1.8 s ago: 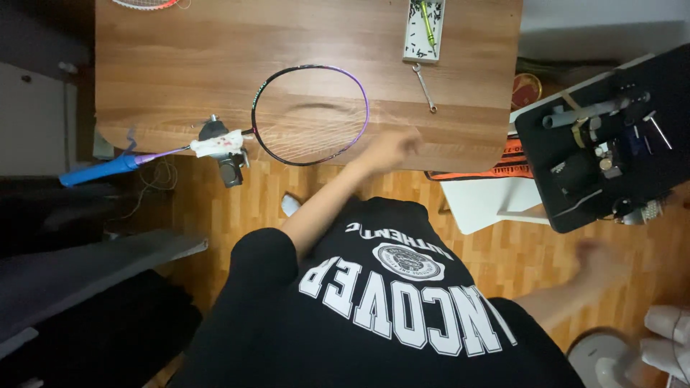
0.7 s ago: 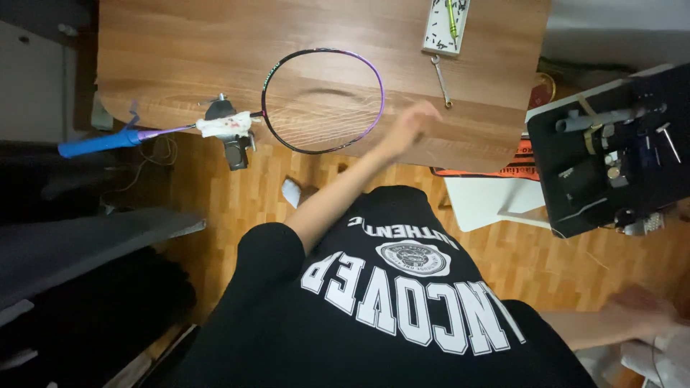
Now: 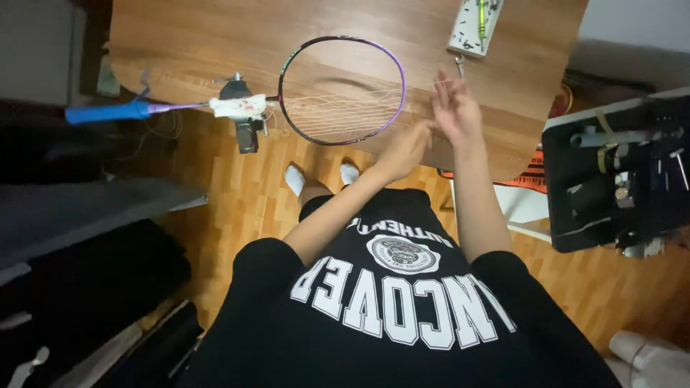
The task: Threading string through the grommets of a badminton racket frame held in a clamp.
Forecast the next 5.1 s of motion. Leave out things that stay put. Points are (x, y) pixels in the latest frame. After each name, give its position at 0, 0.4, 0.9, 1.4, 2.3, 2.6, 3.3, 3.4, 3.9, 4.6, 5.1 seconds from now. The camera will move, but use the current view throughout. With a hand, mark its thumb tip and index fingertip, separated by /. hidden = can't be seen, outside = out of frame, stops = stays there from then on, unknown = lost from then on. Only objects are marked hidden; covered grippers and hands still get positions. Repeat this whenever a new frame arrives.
thin pale racket string: (361, 108) (408, 95) (368, 110) (361, 114) (346, 122) (344, 116) (354, 115) (354, 115) (357, 110) (342, 100) (336, 100)
left hand: (428, 135)/(433, 128) (417, 116)/(417, 104) (425, 112)/(422, 101) (419, 102)/(429, 97) (397, 211)/(397, 206) (365, 177)/(372, 157) (301, 111)/(305, 114) (302, 110)/(306, 113) (304, 105)/(305, 107) (278, 153)/(279, 151) (242, 136)/(252, 137)
right hand: (448, 89)/(449, 91) (559, 122)/(570, 123) (668, 182)/(662, 188) (684, 278)/(677, 271) (432, 176)/(440, 176) (377, 140)/(374, 127) (315, 171)/(319, 170) (320, 173)/(323, 172) (345, 168)/(346, 165) (295, 122)/(289, 124) (288, 109)/(282, 116)

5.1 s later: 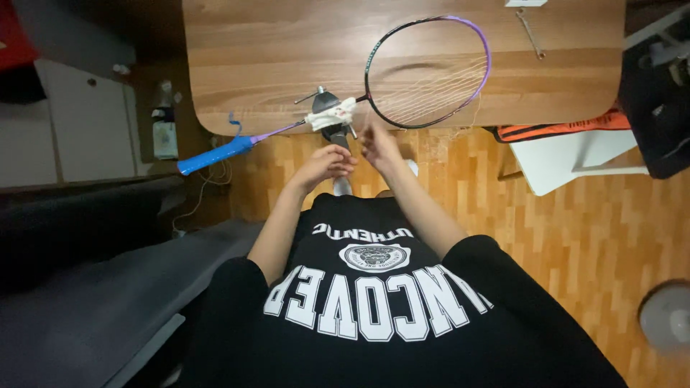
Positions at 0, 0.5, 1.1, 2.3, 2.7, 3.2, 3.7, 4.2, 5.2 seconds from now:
thin pale racket string: (420, 97) (397, 110) (374, 150) (462, 98) (447, 98) (433, 103) (442, 102) (436, 99) (454, 90)
left hand: (340, 156)/(348, 155) (363, 140)/(363, 135) (388, 198)/(395, 204) (264, 201)/(257, 197) (363, 168)/(368, 165) (202, 260)/(197, 267) (321, 188)/(324, 179) (193, 212)/(188, 213) (186, 203)/(186, 199)
right hand: (369, 119)/(365, 128) (375, 204)/(382, 203) (397, 175)/(405, 159) (385, 124)/(381, 135) (329, 249)/(334, 255) (389, 111)/(376, 111) (328, 255)/(328, 260) (405, 101)/(376, 95) (392, 115)/(381, 112)

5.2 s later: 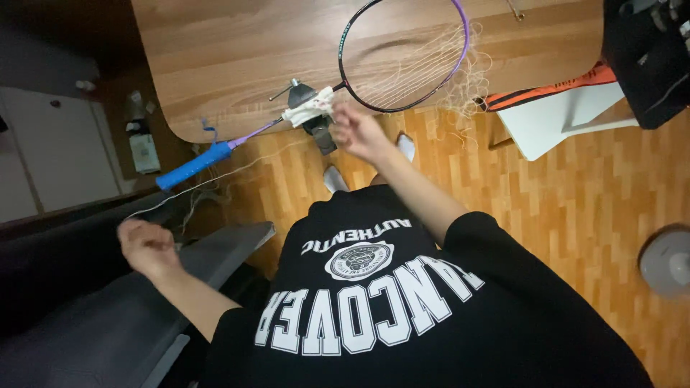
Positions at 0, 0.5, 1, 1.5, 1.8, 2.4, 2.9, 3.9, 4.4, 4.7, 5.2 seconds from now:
thin pale racket string: (404, 78) (405, 81) (403, 84) (410, 80) (408, 80) (411, 80) (394, 82) (393, 86) (398, 86) (391, 87) (381, 92)
left hand: (151, 227)/(151, 223) (304, 170)/(310, 164) (191, 179)/(205, 181) (235, 179)/(240, 179) (274, 147)/(281, 146) (219, 149)/(228, 156) (184, 161)/(197, 176) (339, 116)/(339, 118) (316, 124)/(322, 132) (278, 158)/(285, 151) (155, 309)/(155, 303)
right hand: (344, 112)/(333, 110) (300, 209)/(294, 206) (339, 115)/(330, 112) (346, 111)/(340, 112) (313, 180)/(309, 181) (325, 135)/(312, 123) (344, 106)/(330, 104) (338, 143)/(336, 145) (477, 23)/(461, 21) outside (458, 125)/(450, 130)

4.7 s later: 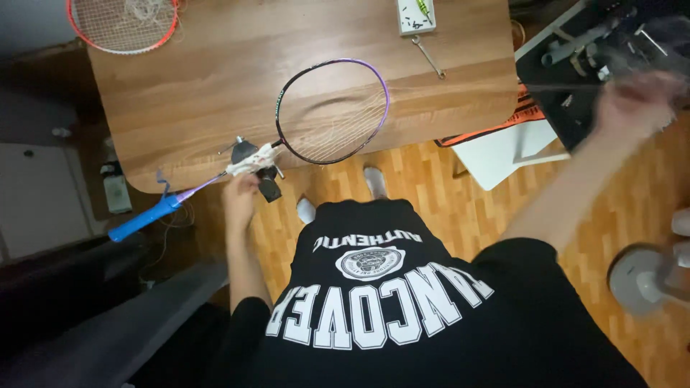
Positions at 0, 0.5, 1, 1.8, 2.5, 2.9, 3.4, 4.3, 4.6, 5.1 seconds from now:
thin pale racket string: (356, 121) (356, 122) (369, 118) (363, 114) (356, 111) (367, 110) (357, 115) (342, 114) (339, 113) (354, 109)
left hand: (250, 188)/(256, 181) (124, 339)/(125, 333) (208, 264)/(214, 268) (123, 273)/(128, 268) (166, 206)/(161, 208) (185, 235)/(184, 242) (169, 180)/(174, 183) (137, 242)/(148, 247) (131, 275)/(132, 270) (236, 172)/(233, 162)
right hand: (667, 80)/(664, 81) (423, 155)/(418, 159) (293, 163)/(289, 169) (307, 135)/(294, 142) (272, 174)/(258, 169) (260, 228)/(247, 224) (272, 170)/(261, 162) (405, 58)/(397, 58) (520, 32)/(506, 30) (674, 61)/(671, 48)

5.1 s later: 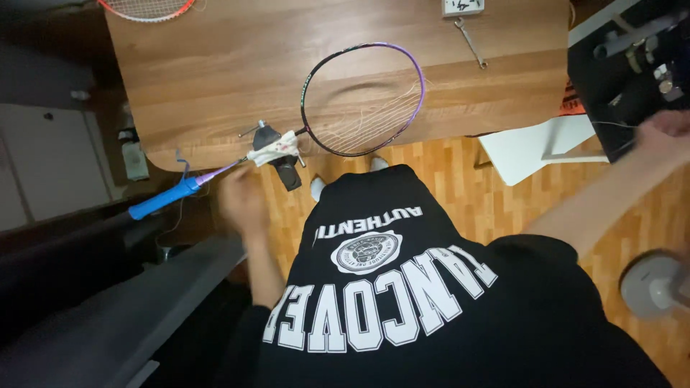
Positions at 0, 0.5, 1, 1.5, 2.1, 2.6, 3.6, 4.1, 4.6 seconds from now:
thin pale racket string: (372, 119) (373, 121) (377, 119) (380, 120) (380, 118) (385, 111) (380, 111) (377, 109) (373, 114)
left hand: (249, 178)/(247, 168) (258, 186)/(262, 177) (292, 196)/(304, 204) (325, 144)/(320, 136) (281, 144)/(282, 145) (271, 187)/(258, 168) (260, 188)/(258, 178) (274, 218)/(270, 216) (210, 229)/(195, 229)
right hand: outside (623, 101)/(635, 82) (610, 96)/(618, 77) (610, 114)/(616, 99) (601, 116)/(612, 97) (576, 108)/(587, 93) (566, 101)/(567, 106) (561, 92)/(549, 99) (394, 133)/(383, 141)

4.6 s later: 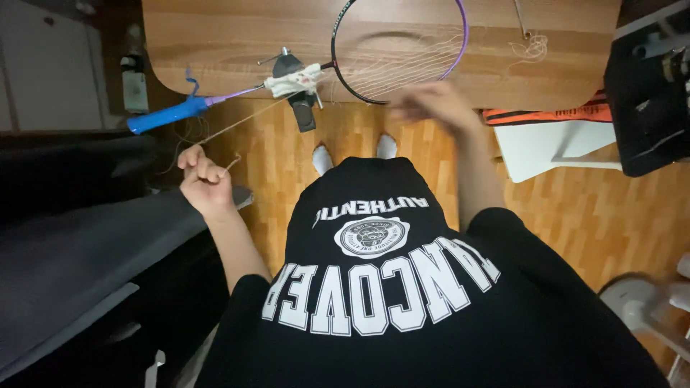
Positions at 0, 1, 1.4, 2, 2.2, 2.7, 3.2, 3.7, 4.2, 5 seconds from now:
thin pale racket string: (388, 69) (416, 68) (414, 63) (404, 63) (398, 63) (398, 70) (410, 80) (401, 82) (396, 78) (391, 78)
left hand: (199, 167)/(182, 165) (304, 157)/(317, 152) (155, 180)/(160, 186) (325, 103)/(332, 101) (323, 88)/(333, 96) (325, 88)/(326, 71) (335, 93)/(340, 87) (259, 152)/(263, 147) (247, 152)/(250, 147) (157, 174)/(160, 169)
right hand: (409, 89)/(396, 98) (290, 213)/(289, 214) (352, 72)/(344, 68) (310, 127)/(307, 130) (313, 135)/(310, 141) (391, 99)/(381, 108) (479, 27)/(464, 33) (630, 46)/(639, 42) (331, 116)/(329, 95) (265, 149)/(263, 145)

